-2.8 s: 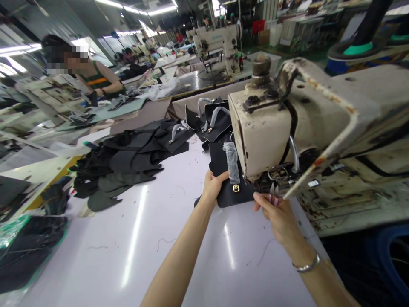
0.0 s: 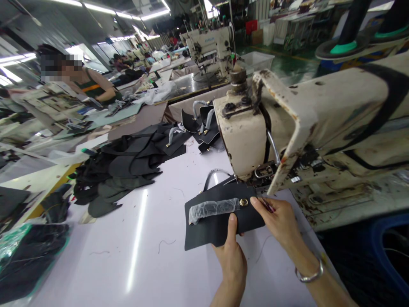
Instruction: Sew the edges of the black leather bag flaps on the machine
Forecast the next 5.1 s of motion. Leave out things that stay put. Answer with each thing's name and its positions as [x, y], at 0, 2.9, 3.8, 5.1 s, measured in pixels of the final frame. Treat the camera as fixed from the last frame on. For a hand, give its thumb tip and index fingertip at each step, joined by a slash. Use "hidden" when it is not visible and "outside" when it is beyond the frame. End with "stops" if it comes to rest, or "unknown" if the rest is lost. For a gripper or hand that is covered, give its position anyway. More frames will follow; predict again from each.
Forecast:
black leather flap with wrapped handle: [220, 215] [231, 208] stops
pink thread snips: [267, 205] [288, 203] [277, 209] [276, 211]
left hand: [233, 213]/[219, 209] [269, 239]/[273, 240] [253, 212]/[262, 224] [252, 223]/[260, 242]
right hand: [252, 198]/[258, 214] [272, 201]/[268, 202] [260, 211]/[267, 226] [259, 207]/[266, 222]

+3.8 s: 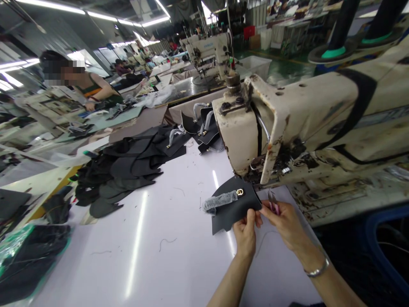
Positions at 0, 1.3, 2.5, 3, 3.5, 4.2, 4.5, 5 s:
black leather flap with wrapped handle: [233, 205] [233, 203] [223, 205] [221, 203] [222, 202] [222, 194] [220, 192] [217, 191]
pink thread snips: [273, 204] [273, 206] [274, 206] [273, 203] [270, 198] [268, 191] [265, 190] [261, 190]
left hand: [251, 208]/[260, 220] [250, 218]/[258, 236] [250, 187]/[243, 187] [250, 187]/[242, 192] unknown
right hand: [258, 206]/[264, 220] [257, 202]/[263, 218] [256, 204]/[264, 217] [256, 201]/[262, 214] [253, 196]/[261, 210] [250, 187]/[258, 203] [248, 184]/[252, 198] [244, 184]/[245, 194]

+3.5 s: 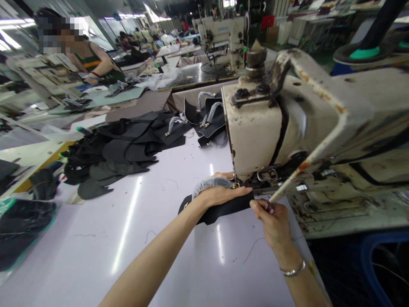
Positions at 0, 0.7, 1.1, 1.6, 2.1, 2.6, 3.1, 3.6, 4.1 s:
black leather flap with wrapped handle: [216, 203] [217, 196] [216, 192] [213, 192] [209, 193] [215, 222] [257, 241] [262, 236] [261, 235]
pink thread snips: [268, 206] [267, 199] [265, 198] [260, 197] [256, 197] [260, 195] [268, 196] [277, 198] [273, 206]
right hand: [250, 201]/[257, 218] [248, 192]/[255, 210] [247, 189]/[250, 203] [243, 189]/[243, 199] [242, 186]/[248, 207] [242, 187]/[243, 201] unknown

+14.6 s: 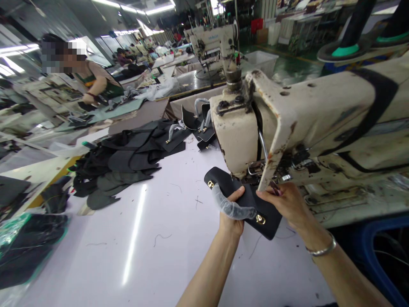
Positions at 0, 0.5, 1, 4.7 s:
black leather flap with wrapped handle: [243, 203] [243, 201] [242, 199] [218, 172]
pink thread snips: [276, 189] [281, 186] hidden [254, 193]
left hand: [246, 187]/[241, 184] [247, 186]/[239, 184] [247, 185]/[243, 184] [226, 165]/[226, 163]
right hand: [257, 191]/[272, 203] [262, 187]/[265, 190] [261, 188]/[265, 192] [238, 184]/[248, 201]

